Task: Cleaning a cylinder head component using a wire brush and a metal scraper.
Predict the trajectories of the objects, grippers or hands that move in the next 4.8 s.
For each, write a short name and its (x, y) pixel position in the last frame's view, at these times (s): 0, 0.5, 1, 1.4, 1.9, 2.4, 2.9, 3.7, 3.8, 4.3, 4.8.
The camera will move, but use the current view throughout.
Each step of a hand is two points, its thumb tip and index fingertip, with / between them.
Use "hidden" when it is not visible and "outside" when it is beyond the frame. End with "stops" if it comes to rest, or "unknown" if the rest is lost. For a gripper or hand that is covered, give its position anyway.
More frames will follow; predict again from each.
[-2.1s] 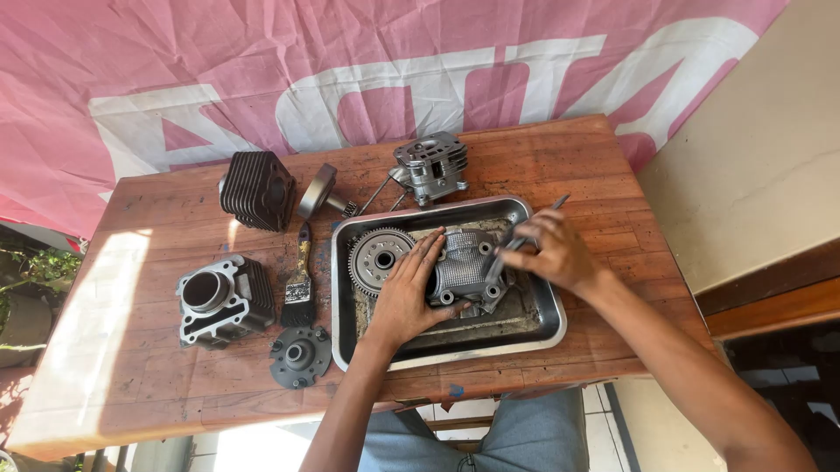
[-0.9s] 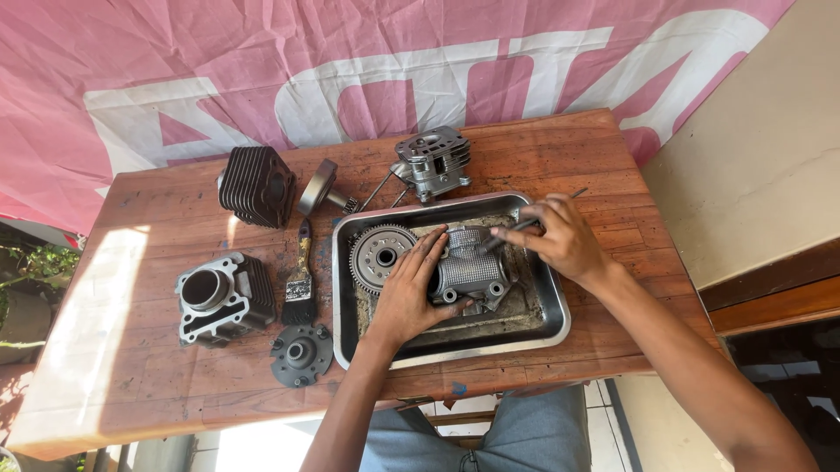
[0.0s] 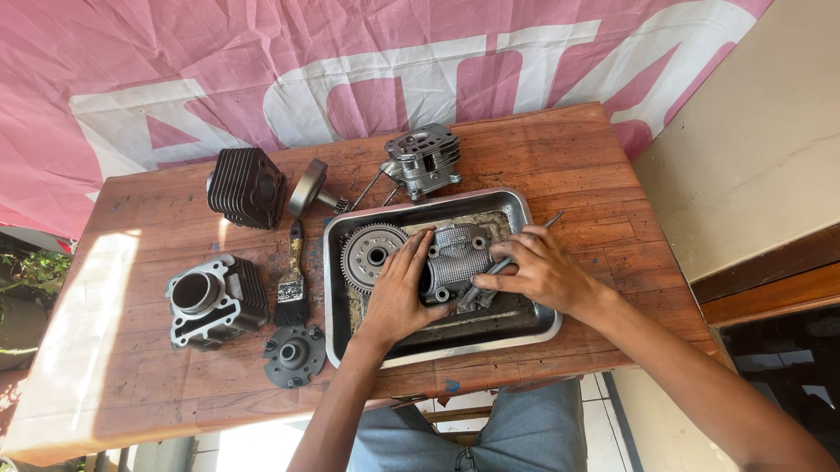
grey-handled wire brush: (507, 261) (463, 282) (496, 280) (478, 283) (485, 285) (489, 278) (499, 273) (533, 239) (529, 239) (548, 234) (525, 247)
right hand: (500, 269)/(473, 276) (453, 281)/(422, 293) (490, 271)/(463, 278) (481, 281)/(455, 287) (466, 288)/(444, 292) (475, 281)/(453, 282) (481, 279)/(459, 281) (517, 245)/(498, 241) (511, 246)/(489, 241) (538, 236)/(515, 234) (510, 254)/(483, 254)

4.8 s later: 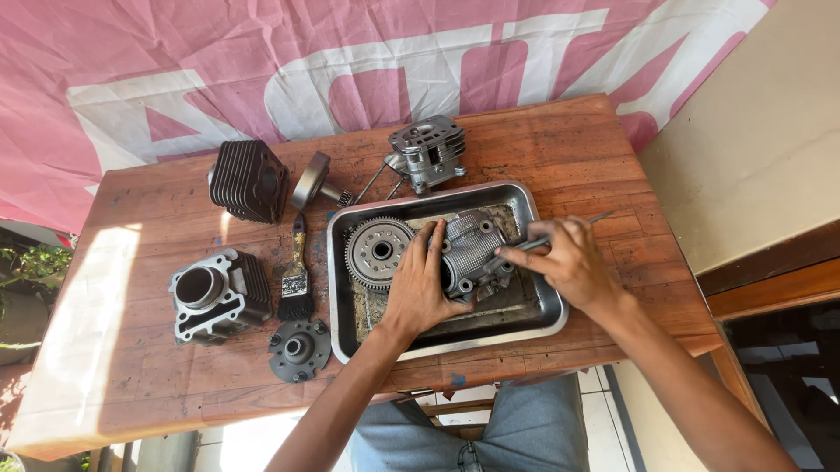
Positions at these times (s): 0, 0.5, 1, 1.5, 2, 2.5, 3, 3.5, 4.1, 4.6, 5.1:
grey-handled wire brush: (541, 241) (514, 257) (497, 258) (541, 230) (534, 259) (502, 285) (502, 271) (464, 303) (506, 295) stops
right hand: (525, 248)/(498, 248) (499, 263)/(473, 260) (484, 260)/(454, 265) (555, 234)/(541, 218) (544, 241)/(554, 205) (507, 264)/(522, 222) (527, 250)/(553, 231) (488, 282)/(516, 260) (518, 271)/(533, 242) (521, 271)/(541, 235) (516, 274)/(532, 236)

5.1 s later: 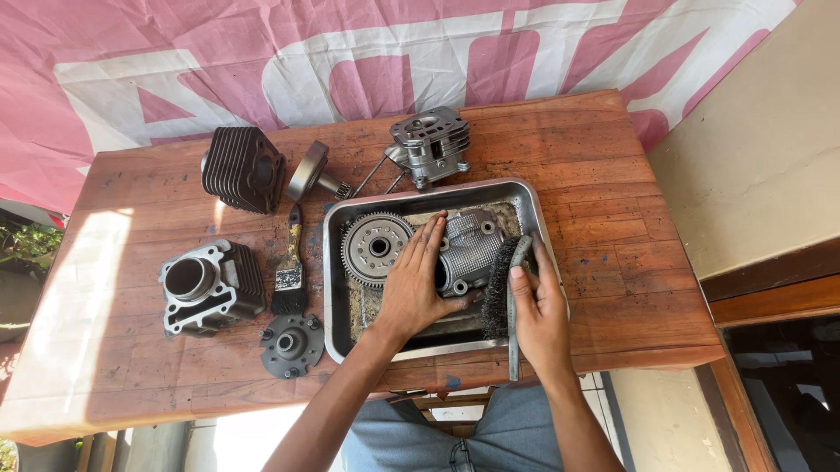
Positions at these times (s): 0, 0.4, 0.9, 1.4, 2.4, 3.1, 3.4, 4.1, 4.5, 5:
grey-handled wire brush: (509, 296) (509, 295) (513, 284) (505, 292) (502, 289) (499, 298) (495, 300) (489, 291) (509, 279) (486, 291)
right hand: (517, 275)/(535, 236) (516, 274)/(533, 237) (526, 257)/(550, 222) (506, 270)/(518, 252) (507, 275)/(519, 237) (500, 290)/(507, 261) (496, 294)/(501, 266) (492, 291)/(499, 257) (514, 271)/(528, 238) (489, 290)/(489, 261)

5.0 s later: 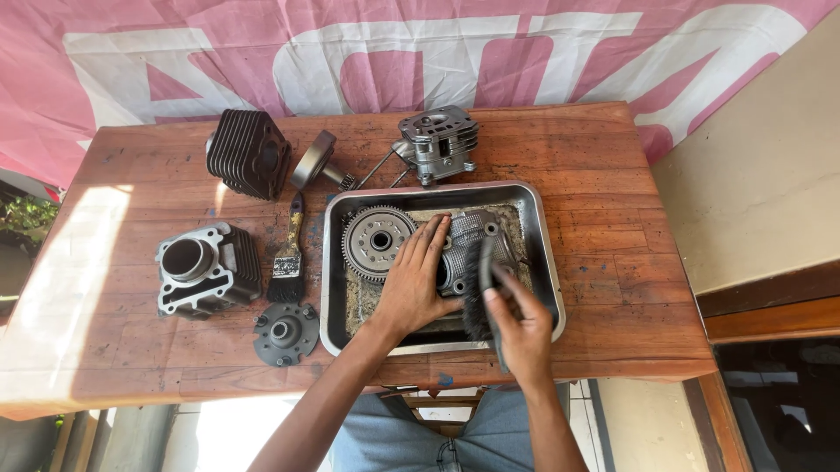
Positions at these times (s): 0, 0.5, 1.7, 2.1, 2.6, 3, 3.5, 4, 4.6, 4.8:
grey-handled wire brush: (486, 294) (483, 301) (500, 299) (490, 290) (505, 284) (489, 291) (494, 287) (487, 282) stops
left hand: (469, 303)/(449, 217) (465, 305)/(449, 218) (475, 300)/(443, 219) (469, 303)/(445, 217) (473, 301)/(446, 220) (466, 304)/(451, 221) (464, 296)/(485, 252) (461, 300)/(483, 251) stops
right hand: (489, 293)/(491, 264) (487, 305)/(489, 275) (502, 303)/(509, 272) (490, 289)/(498, 262) (509, 282)/(521, 253) (491, 291)/(496, 264) (497, 298)/(504, 261) (491, 307)/(495, 260) (498, 295)/(493, 259) (494, 291)/(492, 260)

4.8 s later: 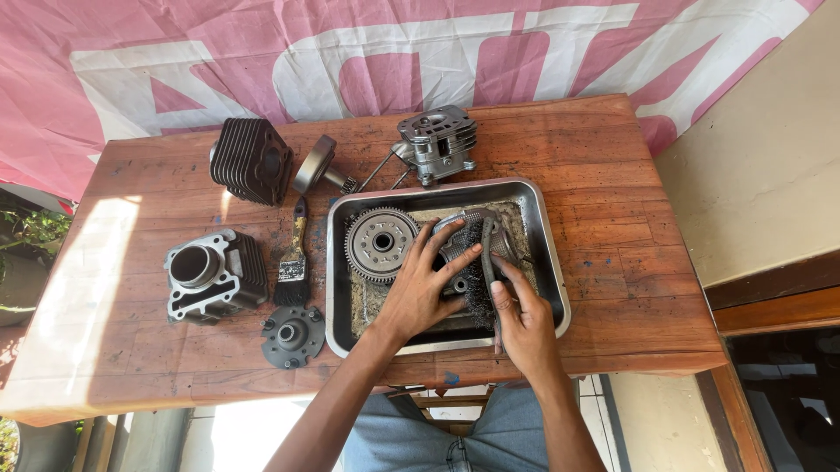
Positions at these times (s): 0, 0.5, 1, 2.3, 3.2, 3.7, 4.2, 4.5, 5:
grey-handled wire brush: (487, 278) (484, 281) (483, 280) (501, 274) (491, 272) (490, 272) (504, 265) (514, 259) (518, 259)
left hand: (464, 297)/(483, 243) (461, 294)/(481, 244) (457, 298)/(481, 245) (472, 297)/(450, 218) (468, 301)/(452, 217) (469, 301)/(451, 217) (476, 293)/(450, 218) stops
right hand: (498, 288)/(495, 256) (488, 275)/(495, 241) (491, 300)/(490, 262) (509, 291)/(507, 255) (500, 310)/(496, 259) (504, 305)/(502, 263) (515, 294)/(515, 254) (520, 289)/(527, 253) (517, 291)/(524, 256)

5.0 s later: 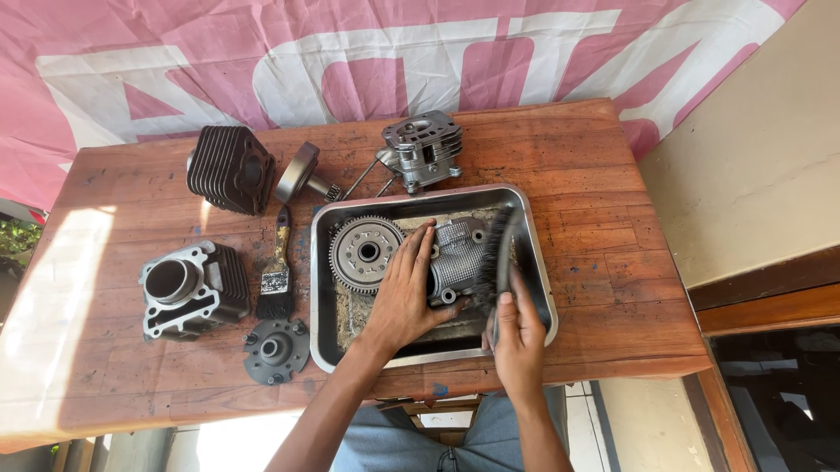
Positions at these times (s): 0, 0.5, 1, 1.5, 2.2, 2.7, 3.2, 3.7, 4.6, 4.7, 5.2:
grey-handled wire brush: (501, 266) (475, 275) (487, 266) (483, 266) (491, 267) (493, 267) (488, 265) (468, 264) (486, 254) (492, 250) (502, 251)
right hand: (502, 298)/(508, 263) (485, 314)/(485, 275) (493, 305)/(495, 269) (497, 307)/(495, 272) (502, 310)/(504, 274) (502, 309)/(504, 274) (503, 303)/(500, 270) (488, 303)/(482, 270) (498, 287)/(497, 255) (501, 283)/(500, 253) (514, 287)/(512, 255)

